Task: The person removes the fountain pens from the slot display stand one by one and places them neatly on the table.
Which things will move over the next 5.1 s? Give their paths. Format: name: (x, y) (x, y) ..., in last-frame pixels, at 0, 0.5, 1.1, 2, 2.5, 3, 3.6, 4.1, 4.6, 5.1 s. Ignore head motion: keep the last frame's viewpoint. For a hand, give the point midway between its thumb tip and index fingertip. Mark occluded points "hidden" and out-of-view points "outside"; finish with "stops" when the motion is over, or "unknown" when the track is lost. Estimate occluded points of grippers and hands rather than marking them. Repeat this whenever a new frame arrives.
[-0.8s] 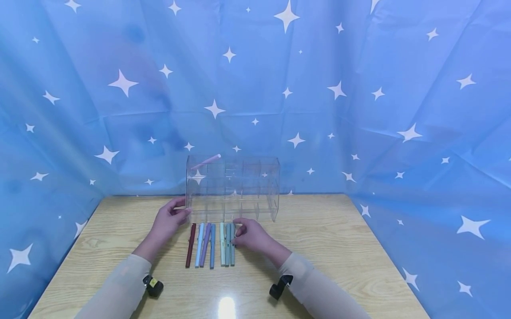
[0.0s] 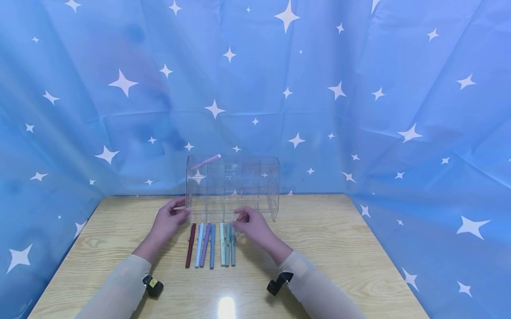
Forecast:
pale lilac fountain pen: (207, 161) (207, 161) (207, 161) (203, 160) (210, 157) (228, 152) (240, 166) (242, 175) (241, 184) (242, 196)
right hand: (239, 218) (235, 183) (222, 159) (204, 162) (210, 157) (230, 150) (241, 163) (243, 172) (243, 180) (251, 185)

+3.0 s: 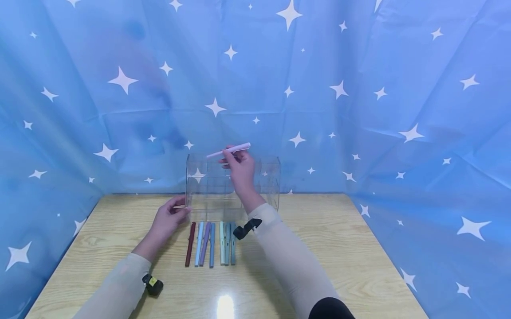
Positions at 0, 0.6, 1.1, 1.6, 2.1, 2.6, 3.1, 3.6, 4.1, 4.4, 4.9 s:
pale lilac fountain pen: (228, 151) (240, 165) (242, 174) (241, 183) (242, 195) (244, 203) (247, 212) (247, 221) (244, 230) (242, 237) (242, 241)
right hand: (231, 149) (242, 162) (243, 171) (243, 179) (251, 184) (253, 192) (253, 201) (253, 209) (250, 218) (247, 224) (246, 231)

